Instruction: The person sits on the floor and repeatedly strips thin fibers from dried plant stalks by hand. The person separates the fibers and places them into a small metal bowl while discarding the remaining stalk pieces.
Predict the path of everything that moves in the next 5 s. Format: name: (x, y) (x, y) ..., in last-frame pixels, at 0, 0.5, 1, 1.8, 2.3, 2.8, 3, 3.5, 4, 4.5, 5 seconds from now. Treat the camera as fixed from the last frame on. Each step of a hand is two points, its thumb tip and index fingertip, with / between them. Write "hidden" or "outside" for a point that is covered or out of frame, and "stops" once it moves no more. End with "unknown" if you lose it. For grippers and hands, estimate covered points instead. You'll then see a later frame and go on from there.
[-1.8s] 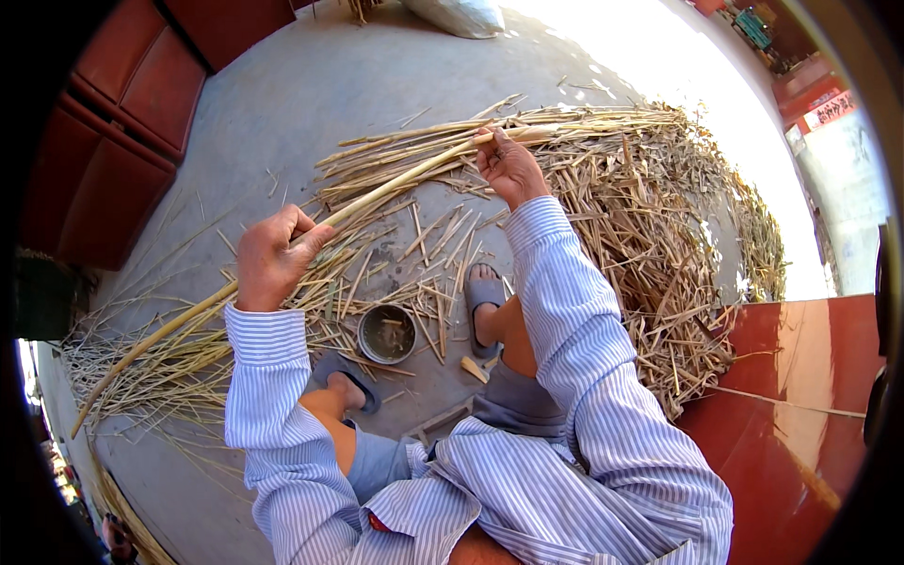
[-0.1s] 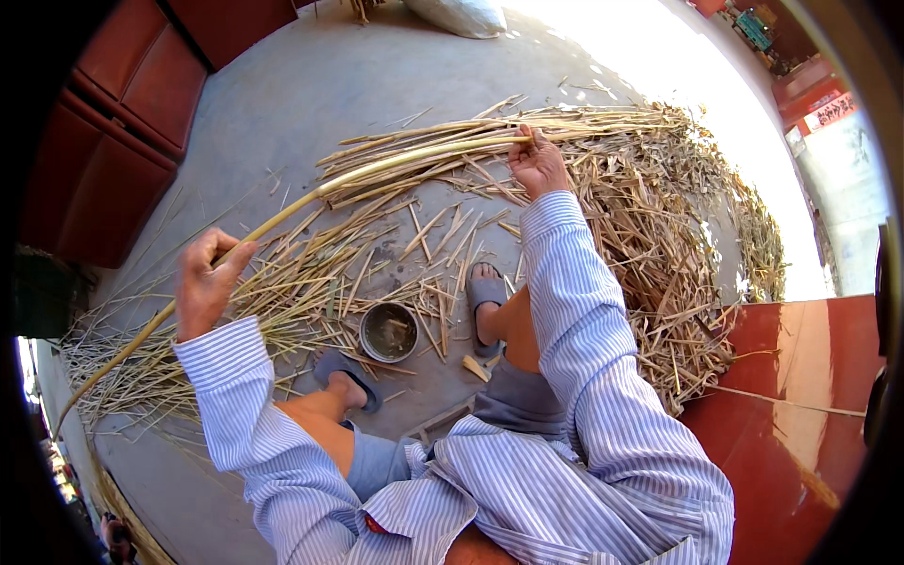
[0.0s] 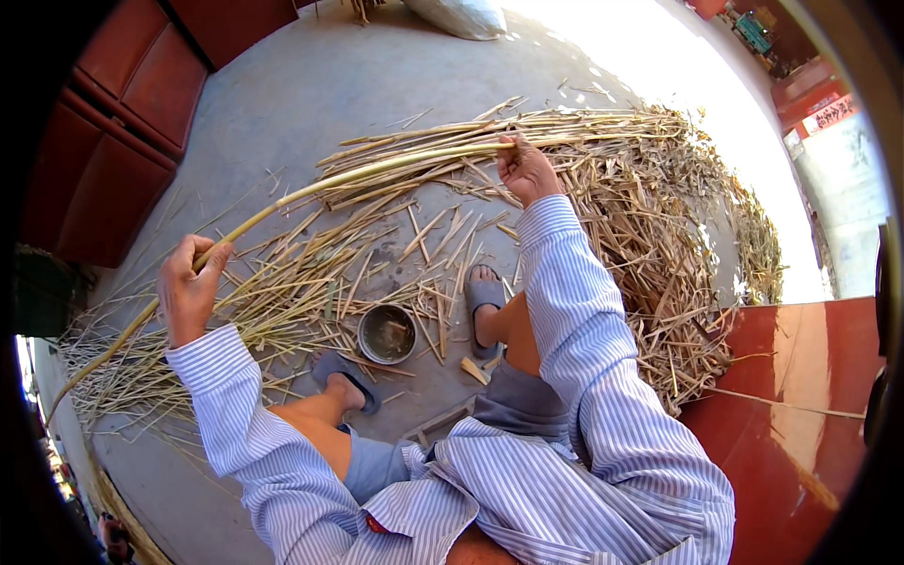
long dried reed stalk: (374, 167) (392, 167) (384, 170) (394, 169) (374, 179) (365, 181) (354, 183) (358, 215) (339, 211) (308, 237) (300, 259)
left hand: (230, 244)/(216, 254) (297, 222)/(278, 234) (286, 238)/(269, 241) (335, 215)/(319, 223) (291, 244)/(276, 248) (278, 251)/(260, 257) (246, 273)/(232, 274) (275, 274)/(265, 281) (282, 273)/(264, 280) (293, 259)/(279, 260) (290, 278)/(284, 281)
right hand: (518, 131)/(505, 136) (460, 132)/(450, 129) (475, 124)/(463, 136) (498, 134)/(483, 133) (468, 122)/(456, 121) (483, 109)/(478, 121) (495, 118)/(486, 126) (522, 112)/(509, 113) (428, 131)/(421, 143) (410, 147)/(402, 155) (445, 131)/(434, 126)

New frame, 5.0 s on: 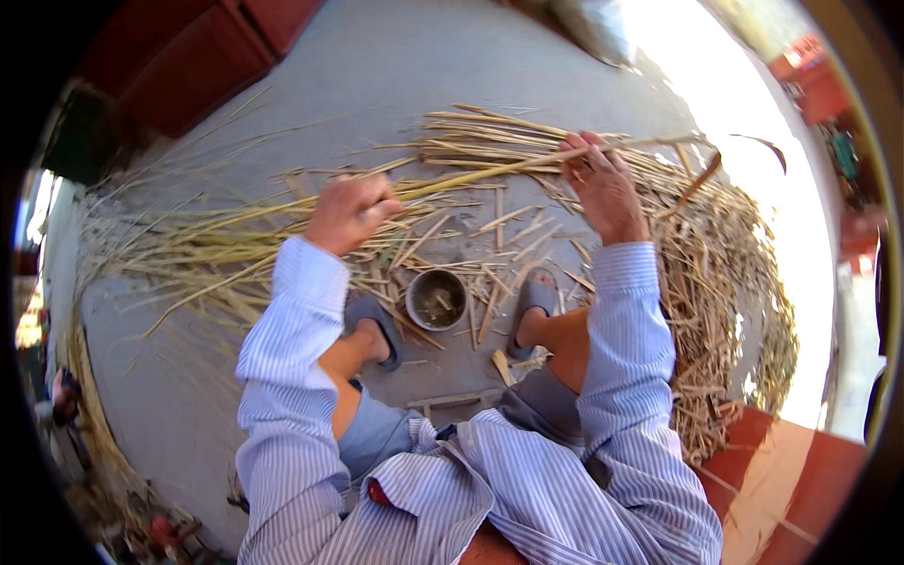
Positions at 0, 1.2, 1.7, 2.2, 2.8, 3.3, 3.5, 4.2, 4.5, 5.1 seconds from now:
long dried reed stalk: (417, 192) (491, 206) (501, 194) (523, 184) (506, 198) (506, 194) (516, 184) (498, 184) (483, 158) (477, 185)
left hand: (401, 206)/(389, 207) (452, 220)/(444, 215) (470, 210)/(455, 202) (526, 194)/(505, 191) (469, 209)/(451, 211) (510, 209)/(497, 197) (523, 193)/(510, 187) (487, 189)/(468, 185) (411, 168)/(395, 164) (472, 191)/(458, 187)
right hand: (600, 143)/(587, 133) (707, 191)/(694, 184) (652, 168)/(643, 173) (645, 163)/(636, 169) (676, 186)/(666, 182) (642, 172)/(628, 181) (634, 169)/(620, 175) (657, 171)/(646, 173) (709, 202)/(702, 205) (652, 176)/(640, 173)

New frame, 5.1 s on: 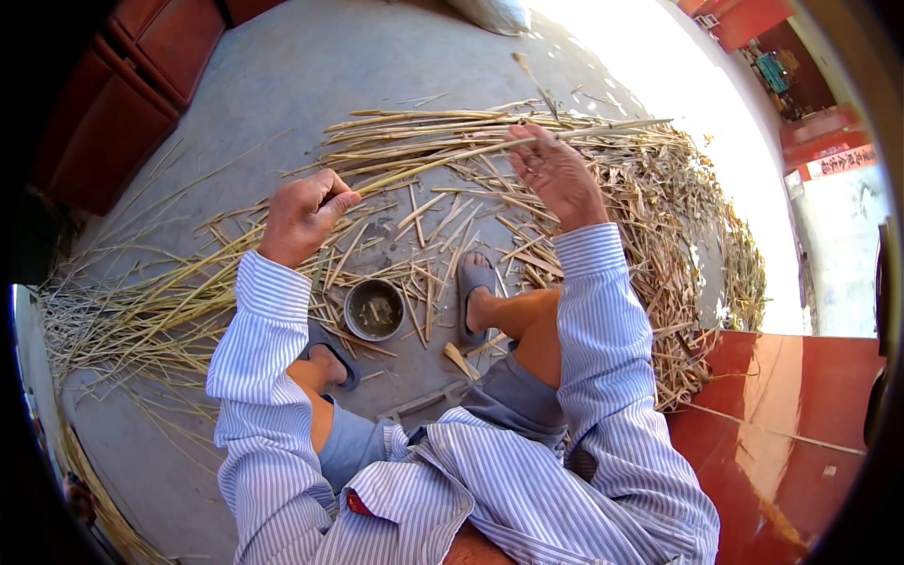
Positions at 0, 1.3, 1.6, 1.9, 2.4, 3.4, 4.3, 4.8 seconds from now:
long dried reed stalk: (360, 191) (328, 213) (315, 233) (315, 228) (313, 237) (200, 294) hidden hidden
left hand: (355, 198)/(342, 198) (313, 228)/(301, 225) (298, 245)/(287, 241) (292, 247)/(280, 243) (290, 255)/(279, 253) (293, 227)/(283, 228) (300, 303)/(293, 280) (300, 291)/(293, 270)
right hand: (544, 127)/(531, 127) (555, 128)/(548, 137) (653, 173)/(642, 173) (572, 136)/(558, 132) (645, 175)/(631, 177) (406, 224)/(404, 228) (420, 217)/(417, 206) (545, 244)/(546, 239)

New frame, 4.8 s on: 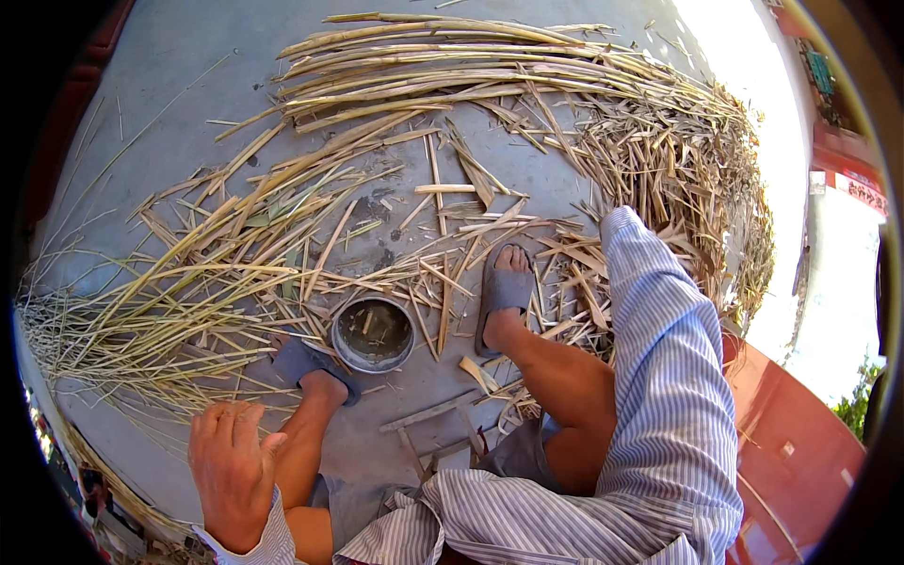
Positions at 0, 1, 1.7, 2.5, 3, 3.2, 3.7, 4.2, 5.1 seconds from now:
long dried reed stalk: hidden (588, 88) (577, 310) (629, 249) (604, 292) (597, 256) (616, 266) (531, 337) (514, 281)
left hand: (278, 443)/(256, 413) (295, 418)/(275, 400) (339, 443)/(301, 422) (384, 409)/(336, 385) (361, 429)/(328, 430) (352, 412)/(309, 407) (166, 529)/(143, 511) (360, 451)/(302, 434) (105, 390)/(102, 380)
right hand: (592, 230)/(592, 219) (605, 77)/(604, 80) (651, 211)/(618, 205) (650, 176)/(614, 170) (603, 219)/(564, 224) (614, 202)/(581, 196) (708, 162)/(695, 155) (615, 258)/(567, 221) (690, 189)/(659, 170)

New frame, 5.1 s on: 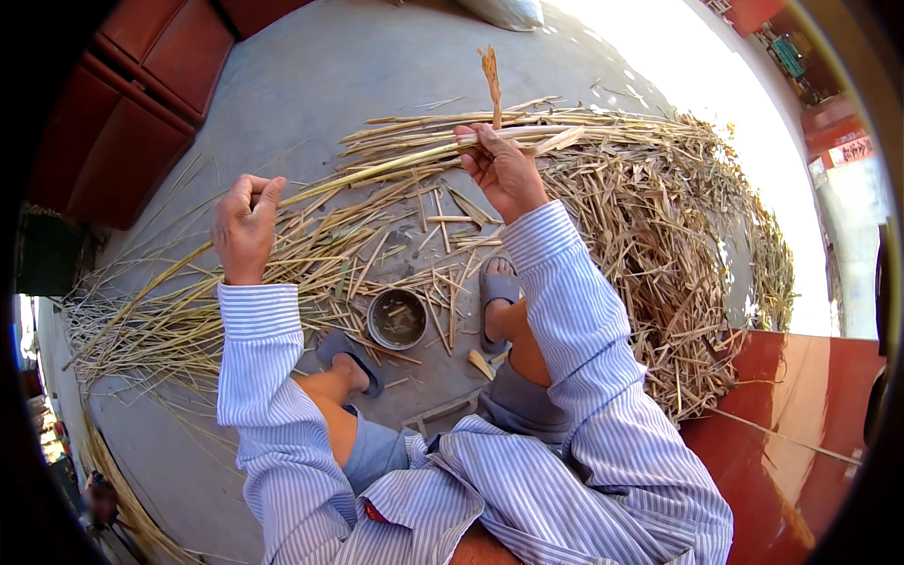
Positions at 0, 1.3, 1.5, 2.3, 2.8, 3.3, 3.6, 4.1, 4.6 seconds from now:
long dried reed stalk: (417, 155) (406, 150) (402, 167) (377, 167) (370, 177) (360, 182) (362, 185) (369, 191) (365, 196)
left hand: (275, 181)/(266, 188) (261, 206)/(249, 212) (350, 192)/(335, 190) (326, 204)/(309, 208) (287, 229)/(273, 230) (328, 215)/(314, 217) (321, 226)/(303, 230) (334, 224)/(319, 228) (353, 218)/(340, 217)
right hand: (493, 125)/(477, 125) (553, 114)/(541, 119) (466, 128)/(455, 134) (456, 124)/(449, 136) (545, 122)/(510, 132) (457, 122)/(443, 130) (444, 132)/(432, 138) (437, 128)/(433, 141) (427, 135)/(427, 148)

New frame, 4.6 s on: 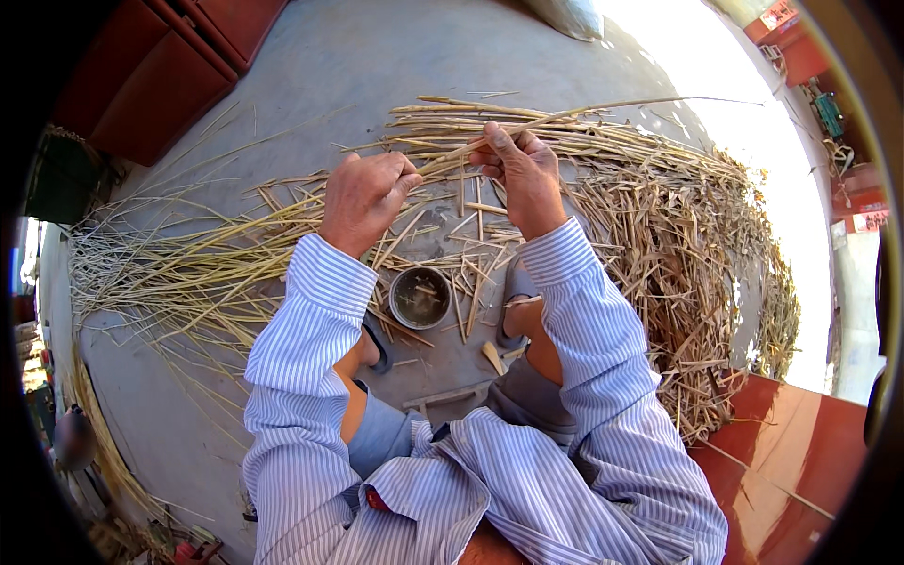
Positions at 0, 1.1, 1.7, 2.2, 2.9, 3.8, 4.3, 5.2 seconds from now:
long dried reed stalk: (431, 165) (438, 161) (419, 150) (435, 145) (432, 142) (451, 154) (458, 163) (421, 177)
left hand: (414, 184)/(401, 180) (421, 178)/(406, 174) (362, 190)/(347, 186) (414, 160)/(403, 158) (375, 165)/(361, 163) (430, 163)/(418, 158) (437, 167)/(423, 163) unknown
right hand: (505, 119)/(499, 131) (487, 128)/(478, 128) (597, 112)/(588, 119) (567, 118)/(557, 114) (655, 134)/(643, 135) (616, 127)/(605, 131) (573, 123)/(564, 128) (600, 129)/(591, 132)

